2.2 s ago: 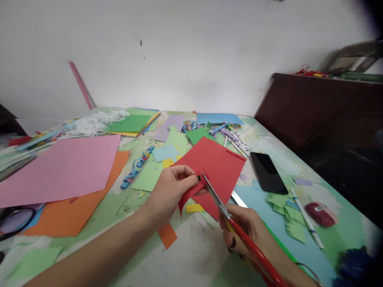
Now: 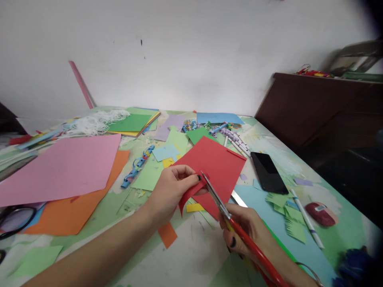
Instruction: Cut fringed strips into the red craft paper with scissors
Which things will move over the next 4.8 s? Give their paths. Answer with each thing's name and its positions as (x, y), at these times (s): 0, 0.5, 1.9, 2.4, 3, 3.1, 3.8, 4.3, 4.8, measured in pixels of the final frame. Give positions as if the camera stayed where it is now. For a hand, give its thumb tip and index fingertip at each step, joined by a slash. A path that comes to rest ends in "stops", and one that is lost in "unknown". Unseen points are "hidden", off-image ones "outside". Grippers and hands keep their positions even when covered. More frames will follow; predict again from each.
right hand: (224, 239)/(230, 237) (213, 237)/(231, 236) (215, 235)/(230, 235) (221, 237)/(227, 235) (224, 239)/(232, 236) (224, 239)/(232, 236) (222, 240)/(229, 235) (224, 241)/(230, 235) (217, 234)/(228, 235)

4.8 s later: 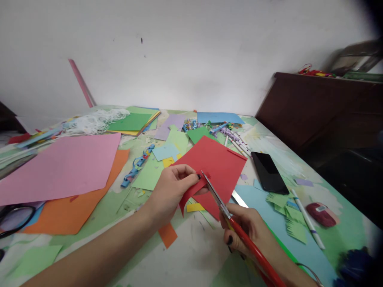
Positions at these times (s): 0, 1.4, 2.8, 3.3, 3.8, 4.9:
right hand: (218, 235)/(229, 235) (214, 238)/(228, 236) (215, 234)/(230, 236) (218, 246)/(228, 235) (222, 242)/(228, 235) (222, 241)/(228, 234)

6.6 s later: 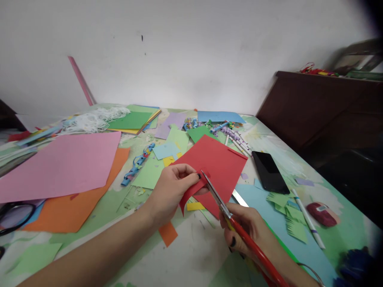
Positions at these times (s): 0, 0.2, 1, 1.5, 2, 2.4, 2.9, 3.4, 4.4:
red-handled scissors: (235, 226) (235, 226) (237, 225) (235, 226) (234, 226) (234, 226) (240, 235) (236, 257) (239, 246)
small red paper strip: (193, 188) (193, 188) (193, 188) (194, 188) (193, 188) (194, 188) (189, 196) (175, 209) (170, 228)
left hand: (205, 173)/(200, 180) (205, 174)/(200, 180) (206, 173)/(201, 180) (206, 174)/(201, 181) (205, 173)/(200, 180) (204, 173)/(200, 180) (203, 182)/(202, 185) (188, 195)/(183, 196) (184, 217)/(169, 217)
right hand: (224, 239)/(229, 235) (219, 238)/(228, 234) (220, 241)/(228, 233) (224, 241)/(229, 235) (216, 235)/(230, 235) (214, 235)/(229, 235) (216, 240)/(228, 237) (208, 269)/(218, 257) (219, 253)/(223, 245)

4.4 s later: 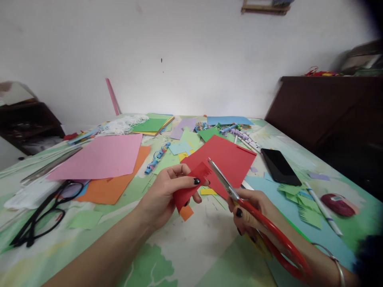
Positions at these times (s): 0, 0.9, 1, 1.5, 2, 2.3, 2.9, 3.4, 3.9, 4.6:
red-handled scissors: (248, 208) (247, 220) (246, 219) (242, 219) (239, 219) stops
small red paper strip: (191, 188) (193, 180) (193, 180) (195, 187) stops
left hand: (201, 180)/(190, 181) (201, 171)/(201, 182) (202, 172)/(202, 182) (207, 175)/(206, 182) (206, 175)/(205, 182) (205, 175)/(205, 182) (205, 175)/(207, 179) (205, 175)/(208, 179) (205, 174)/(208, 178) (205, 175)/(206, 182)
right hand: (230, 207)/(234, 214) (231, 236)/(236, 231) (232, 233)/(235, 230) (229, 231)/(232, 227) (229, 232)/(232, 228) (226, 233)/(231, 229) (226, 230)/(232, 229) (222, 230)/(232, 230) stops

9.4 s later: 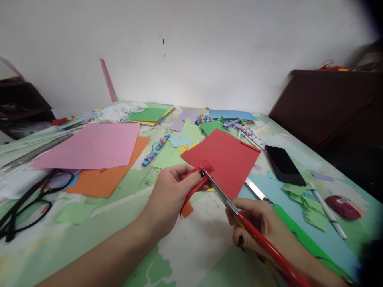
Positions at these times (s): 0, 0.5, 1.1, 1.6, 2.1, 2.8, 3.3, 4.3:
right hand: (226, 235)/(237, 234) (226, 235)/(234, 235) (225, 235)/(234, 235) (228, 239)/(239, 234) (234, 242)/(237, 232) (226, 237)/(238, 235) (227, 235)/(235, 236) (229, 239)/(239, 235)

